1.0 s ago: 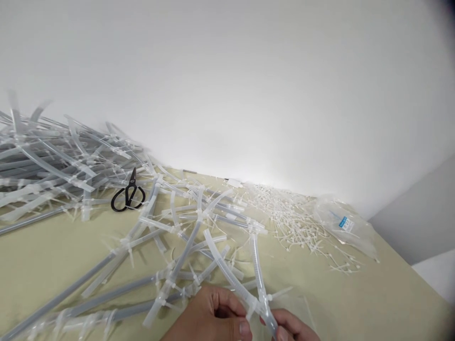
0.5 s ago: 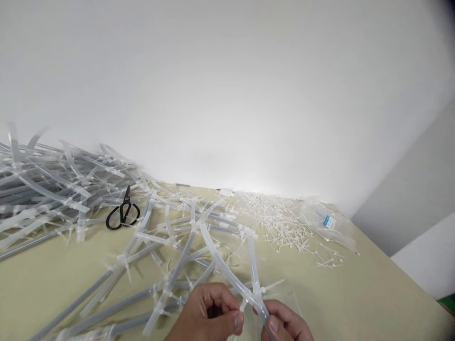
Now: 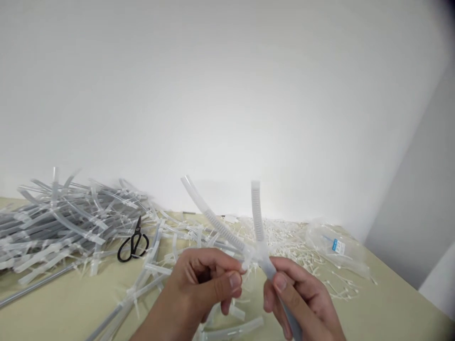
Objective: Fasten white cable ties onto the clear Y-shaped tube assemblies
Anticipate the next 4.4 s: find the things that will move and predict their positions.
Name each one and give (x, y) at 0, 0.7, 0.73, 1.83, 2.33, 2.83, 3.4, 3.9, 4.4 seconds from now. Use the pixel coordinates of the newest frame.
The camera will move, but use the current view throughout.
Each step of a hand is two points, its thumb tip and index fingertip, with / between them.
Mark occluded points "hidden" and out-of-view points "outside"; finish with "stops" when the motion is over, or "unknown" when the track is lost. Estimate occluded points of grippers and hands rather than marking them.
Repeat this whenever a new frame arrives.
clear Y-shaped tube assembly: (267, 267) (267, 239) (267, 239) (254, 239) (256, 234) (294, 220) (337, 220) (318, 214) (306, 217)
looped white cable tie: (247, 260) (249, 226) (249, 227) (242, 223) (243, 221) (291, 197) hidden hidden hidden
left hand: (240, 276)/(240, 272) (234, 241)/(235, 234) (234, 241)/(235, 234) (241, 228)/(241, 240) (243, 224)/(243, 236) (247, 220)/(245, 227) (292, 275)/(287, 273) unknown
right hand: (275, 273)/(257, 268) (277, 241)/(258, 238) (276, 240)/(257, 238) (259, 239)/(248, 240) (262, 235)/(252, 236) (298, 214)/(287, 214) (345, 216)/(336, 212) (326, 211)/(318, 208) (318, 207)/(301, 211)

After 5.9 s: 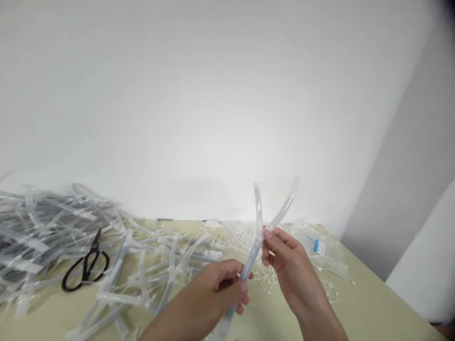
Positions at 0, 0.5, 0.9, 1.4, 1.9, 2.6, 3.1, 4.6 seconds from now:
clear Y-shaped tube assembly: (255, 249) (252, 261) (245, 270) (226, 279) (216, 272) (214, 273) (216, 275) (215, 254)
looped white cable tie: (267, 229) (261, 235) (270, 231) (295, 227) (289, 223) (288, 223) (296, 218) (288, 224)
left hand: (248, 278)/(251, 293) (259, 279)/(266, 277) (246, 284)/(250, 295) (217, 294)/(212, 309) (212, 287)/(207, 304) (209, 289)/(207, 305) (212, 284)/(218, 291) (215, 269)/(228, 250)
right hand: (267, 229)/(268, 242) (259, 237)/(266, 253) (269, 231)/(270, 242) (301, 222)/(296, 221) (288, 227)/(289, 217) (292, 225)/(289, 217) (298, 229)/(299, 213) (295, 230)/(293, 226)

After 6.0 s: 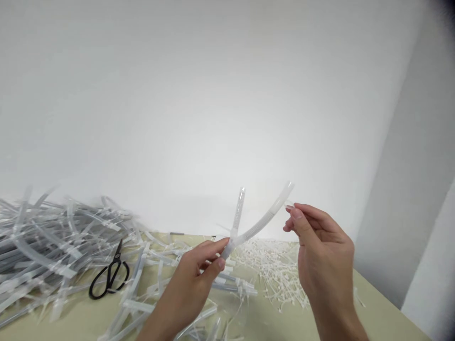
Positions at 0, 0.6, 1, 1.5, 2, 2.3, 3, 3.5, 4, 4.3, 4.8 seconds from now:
clear Y-shaped tube assembly: (226, 252) (224, 249) (221, 247) (224, 249) (223, 251) (225, 250) (229, 248) (235, 250) (228, 254) stops
looped white cable tie: (289, 207) (302, 202) (300, 206) (313, 207) (308, 207) (308, 212) (305, 203) (302, 204) (302, 218) stops
left hand: (223, 259)/(230, 240) (223, 256)/(227, 238) (218, 254)/(226, 237) (218, 256)/(228, 241) (219, 257)/(227, 243) (220, 257)/(229, 243) (221, 261)/(230, 239) (226, 268)/(237, 243) (220, 265)/(229, 248) (217, 263)/(226, 248) (218, 266)/(225, 248)
right hand: (294, 213)/(294, 206) (306, 209)/(306, 202) (303, 210)/(303, 205) (313, 208)/(316, 199) (312, 209)/(311, 207) (313, 206)/(308, 201) (319, 202)/(306, 199) (309, 201)/(301, 194) (304, 213)/(295, 211) stops

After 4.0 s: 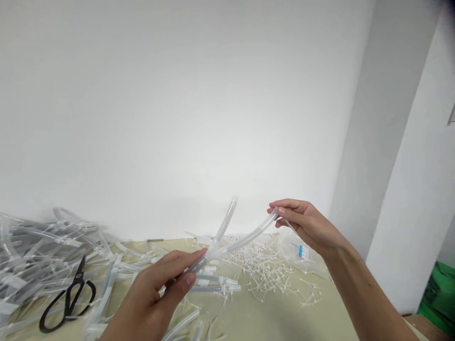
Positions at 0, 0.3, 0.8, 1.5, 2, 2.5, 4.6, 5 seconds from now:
clear Y-shaped tube assembly: (203, 260) (202, 260) (202, 260) (209, 258) (207, 263) (212, 264) (161, 267) (159, 273)
looped white cable tie: (277, 214) (279, 213) (277, 214) (249, 232) (228, 248) (226, 249) (148, 242) (146, 244)
left hand: (194, 274)/(205, 254) (191, 272)/(202, 254) (191, 275)/(200, 254) (207, 272)/(212, 245) (205, 275)/(213, 246) (211, 272)/(214, 250) (157, 264)/(159, 281) (157, 268)/(150, 290)
right hand: (278, 210)/(271, 208) (282, 209)/(272, 208) (280, 210)/(271, 210) (248, 229)/(248, 240) (228, 248)/(228, 256) (226, 250)/(226, 257) outside outside

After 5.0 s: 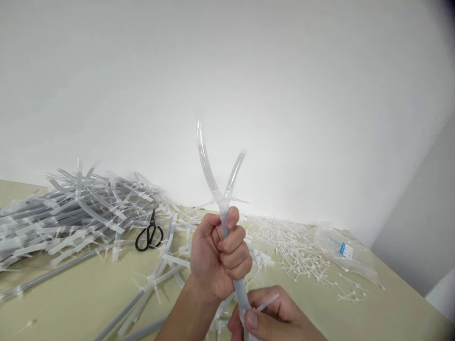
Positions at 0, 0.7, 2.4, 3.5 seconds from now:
clear Y-shaped tube assembly: (225, 223) (226, 223) (223, 222) (205, 212)
looped white cable tie: (218, 198) (219, 198) (215, 199) (199, 190)
left hand: (226, 218)/(225, 232) (225, 218)/(229, 229) (225, 220)/(220, 230) (207, 209)/(208, 207)
right hand: (246, 314)/(232, 327) (248, 298)/(240, 316) unknown

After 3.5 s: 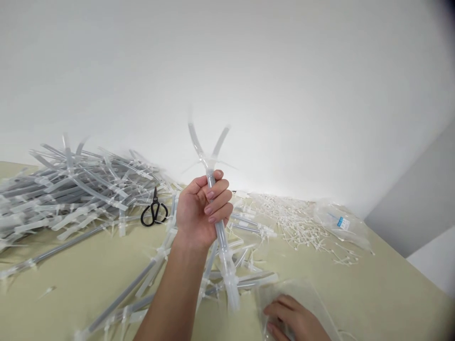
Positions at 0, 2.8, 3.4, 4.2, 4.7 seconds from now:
clear Y-shaped tube assembly: (212, 185) (209, 180) (201, 179) (208, 179) (220, 179)
looped white cable tie: (204, 160) (203, 155) (192, 152) (201, 154) (215, 155)
white cable tie: hidden hidden hidden (281, 228) (292, 214)
left hand: (213, 182)/(215, 178) (208, 177)/(215, 172) (201, 176)/(208, 171) (208, 177)/(215, 172) (219, 175)/(228, 173)
right hand: (272, 326)/(261, 318) (277, 309)/(278, 317) (289, 238)/(287, 238) (280, 230)/(281, 230) (297, 212)/(292, 219)

